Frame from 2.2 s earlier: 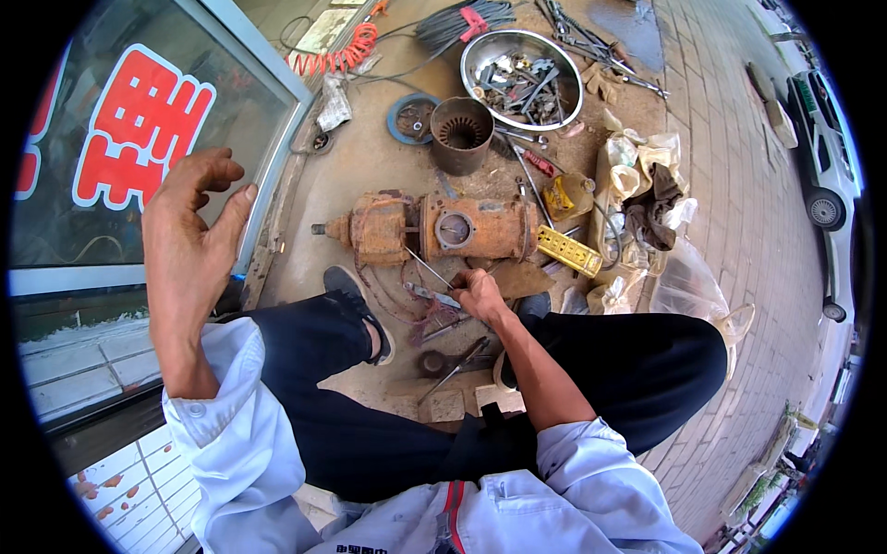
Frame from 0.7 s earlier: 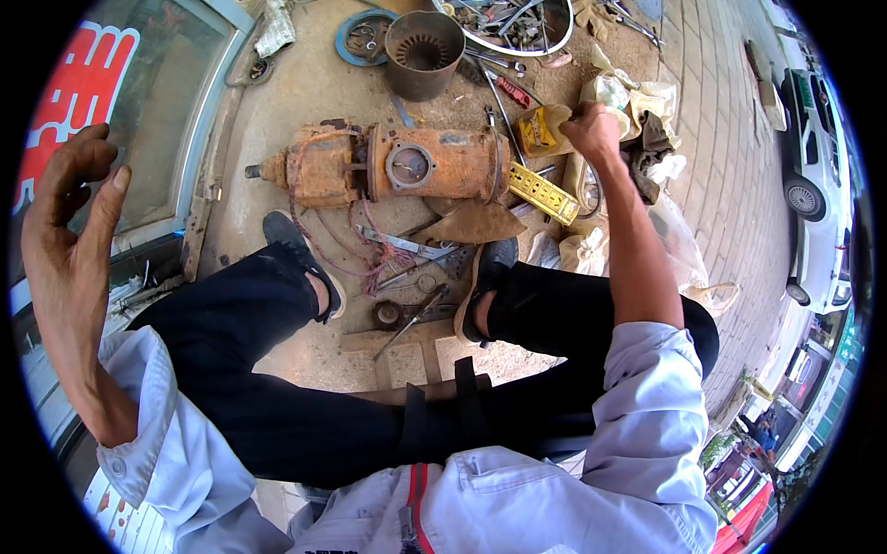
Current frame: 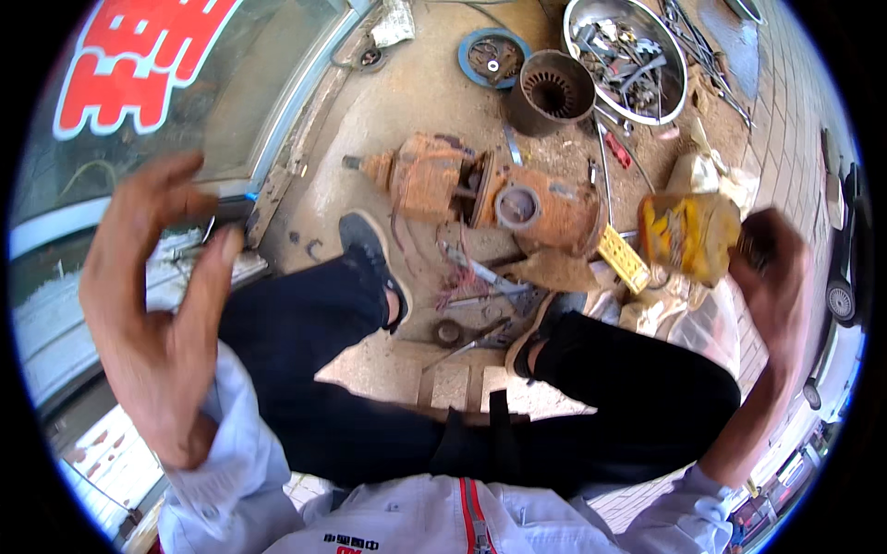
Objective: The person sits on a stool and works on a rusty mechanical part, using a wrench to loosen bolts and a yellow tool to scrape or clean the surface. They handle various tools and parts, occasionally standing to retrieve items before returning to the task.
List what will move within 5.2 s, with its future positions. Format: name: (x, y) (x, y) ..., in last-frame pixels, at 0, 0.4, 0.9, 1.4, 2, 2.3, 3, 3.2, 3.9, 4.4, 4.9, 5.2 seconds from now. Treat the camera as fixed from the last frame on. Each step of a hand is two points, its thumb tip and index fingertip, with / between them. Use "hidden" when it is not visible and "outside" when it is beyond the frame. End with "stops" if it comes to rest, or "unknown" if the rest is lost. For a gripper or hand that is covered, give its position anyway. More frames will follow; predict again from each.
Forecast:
yellow-labelled plastic oil bottle: (689, 235) (616, 130) hidden hidden hidden hidden hidden hidden hidden hidden hidden hidden
left hand: (228, 238)/(203, 186) (326, 208)/(312, 173) (70, 387)/(50, 313) unknown
right hand: (740, 257)/(746, 235) (657, 220)/(662, 186) unknown

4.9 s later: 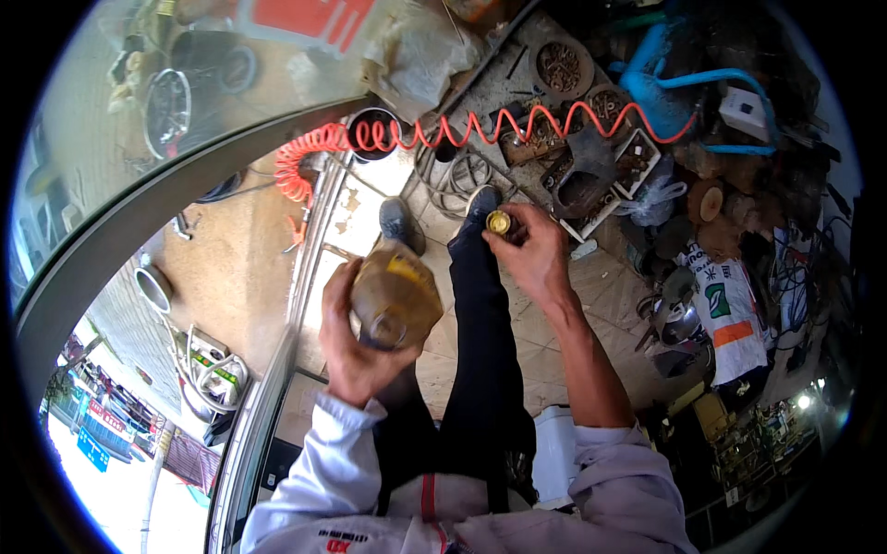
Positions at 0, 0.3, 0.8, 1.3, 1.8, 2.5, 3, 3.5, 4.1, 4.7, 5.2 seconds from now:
yellow-labelled plastic oil bottle: (395, 295) (381, 436) outside outside outside outside (604, 460) (710, 155) outside outside outside
small yellow bottle cap: (498, 222) outside outside hidden outside outside hidden (784, 173) hidden hidden hidden
left hand: (419, 334)/(350, 266) (401, 415)/(328, 359) outside outside (376, 552)/outside (397, 513)/(323, 549) (531, 407)/(591, 252) (597, 245)/(586, 30) (374, 334)/(334, 298) (392, 352)/(358, 325) (388, 352)/(353, 323)
right hand: (490, 237)/(502, 213) (466, 484)/(463, 477) outside outside outside outside (615, 507)/(746, 408) (701, 187)/(735, 165) outside outside outside

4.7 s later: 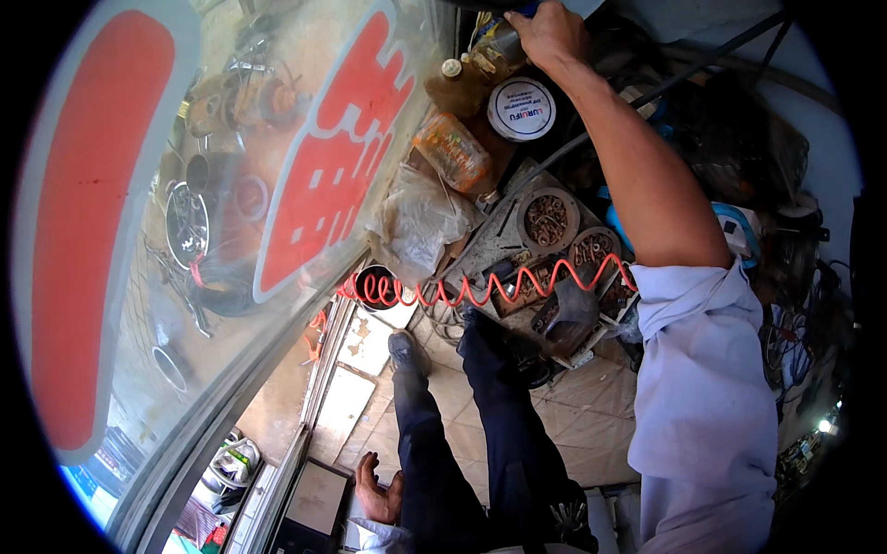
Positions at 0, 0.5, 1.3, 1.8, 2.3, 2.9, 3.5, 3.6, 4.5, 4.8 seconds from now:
yellow-labelled plastic oil bottle: (496, 48) (498, 66) (509, 49) (496, 55) hidden hidden hidden hidden hidden hidden
left hand: (400, 477)/(372, 455) (397, 477)/(368, 454) (406, 469)/(381, 449) (406, 466)/(382, 446) (337, 508)/(307, 492) (289, 538)/(270, 532) stops
right hand: (520, 17)/(547, 23) (507, 78)/(533, 59) (513, 32)/(534, 31) (485, 114)/(498, 106) (519, 401)/(522, 392) (324, 526)/(314, 514) (342, 506)/(337, 496) (345, 511)/(341, 501) (355, 512)/(346, 497) (353, 517)/(344, 502)

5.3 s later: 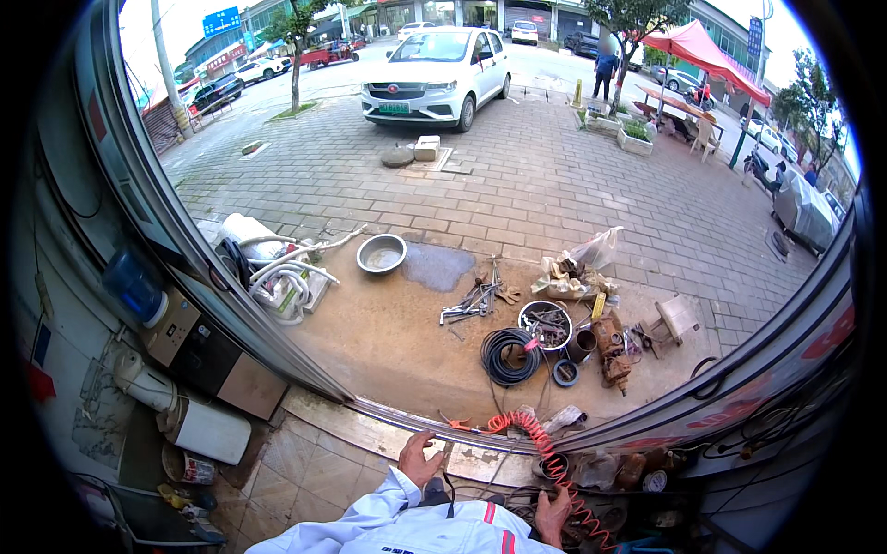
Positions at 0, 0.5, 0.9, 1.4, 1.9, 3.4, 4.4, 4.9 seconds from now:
left hand: (441, 454)/(432, 433) (440, 452)/(431, 431) (438, 452)/(430, 431) (432, 452)/(424, 431) (425, 451)/(416, 431) (452, 400)/(446, 378) (494, 267)/(496, 255) (537, 257)/(535, 248)
right hand: (544, 494)/(556, 487) (540, 493)/(551, 486) (537, 494)/(547, 487) (535, 494)/(546, 488) (527, 496)/(540, 489) (568, 435)/(575, 431) (594, 372)/(602, 376) (656, 341)/(661, 349)

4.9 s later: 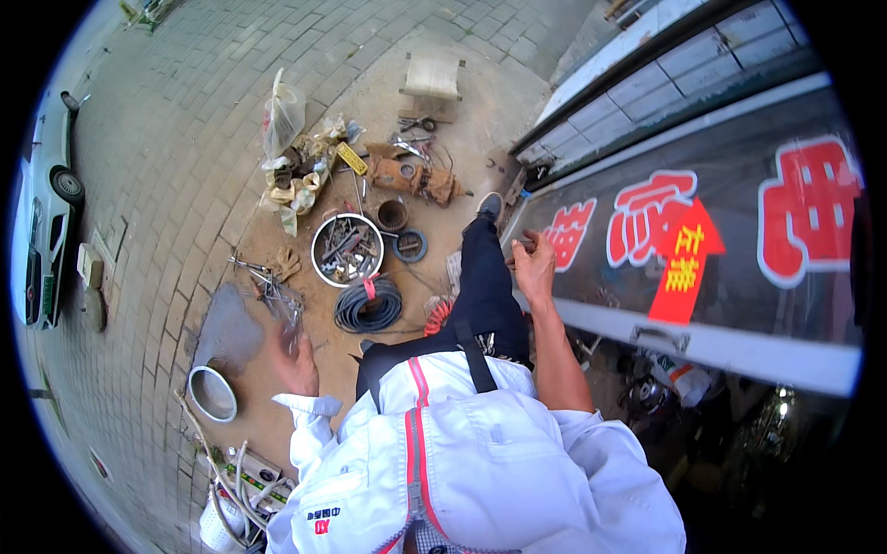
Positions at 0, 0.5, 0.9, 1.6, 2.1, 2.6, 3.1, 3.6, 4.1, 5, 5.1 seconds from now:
brown dirty rag: hidden hidden hidden (383, 154) (383, 154) (383, 154) (383, 154) (383, 154) (382, 158) (405, 157) (403, 151)
left hand: (302, 337)/(280, 322) (399, 213)/(366, 200) (445, 161)/(408, 158) (490, 142)/(468, 161) (511, 151)/(497, 176) (505, 160)/(504, 186) (451, 136)/(453, 153) (436, 164)/(440, 175) (431, 148)/(431, 158) (405, 155)/(405, 161) (405, 153)/(403, 157)
right hand: (516, 241)/(523, 232) (536, 117)/(537, 116) (518, 64)/(516, 62) (455, 22)/(448, 23) (433, 19)/(425, 19) (366, 59)/(356, 62) (356, 141)/(349, 147) (353, 136)/(345, 145) (373, 147)/(368, 155) (411, 136)/(406, 138) (417, 130)/(410, 132)

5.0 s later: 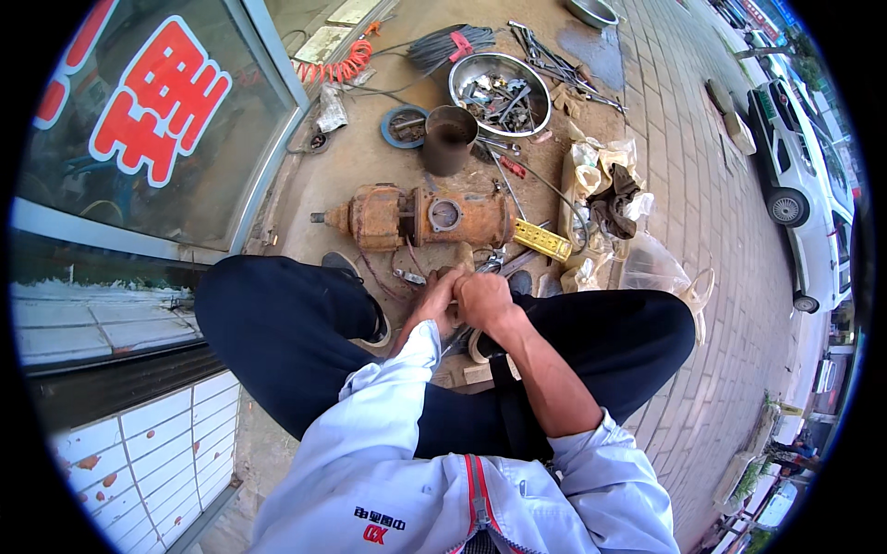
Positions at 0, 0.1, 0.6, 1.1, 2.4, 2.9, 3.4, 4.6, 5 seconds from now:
yellow power strip: (542, 240) (542, 240) (542, 240) (542, 240) (553, 245) (521, 241) (497, 236) (484, 202) (485, 202)
brown dirty rag: (460, 270) (468, 279) (457, 288) (448, 293) (448, 302) hidden hidden hidden hidden
left hand: (462, 272)/(455, 275) (463, 279)/(461, 280) (456, 270)/(459, 267) (436, 269)/(444, 273) (447, 239)/(444, 233) (460, 241)/(472, 255) (468, 241)/(477, 244) (452, 228)/(434, 229) (452, 228)/(434, 230)
right hand: (467, 299)/(474, 296) (458, 314)/(470, 310) (458, 262)/(453, 276) (451, 279)/(456, 279) (562, 245)/(570, 252) (540, 214)/(539, 211) (496, 239)/(492, 225) (492, 215)/(494, 208) (492, 216)/(497, 206)

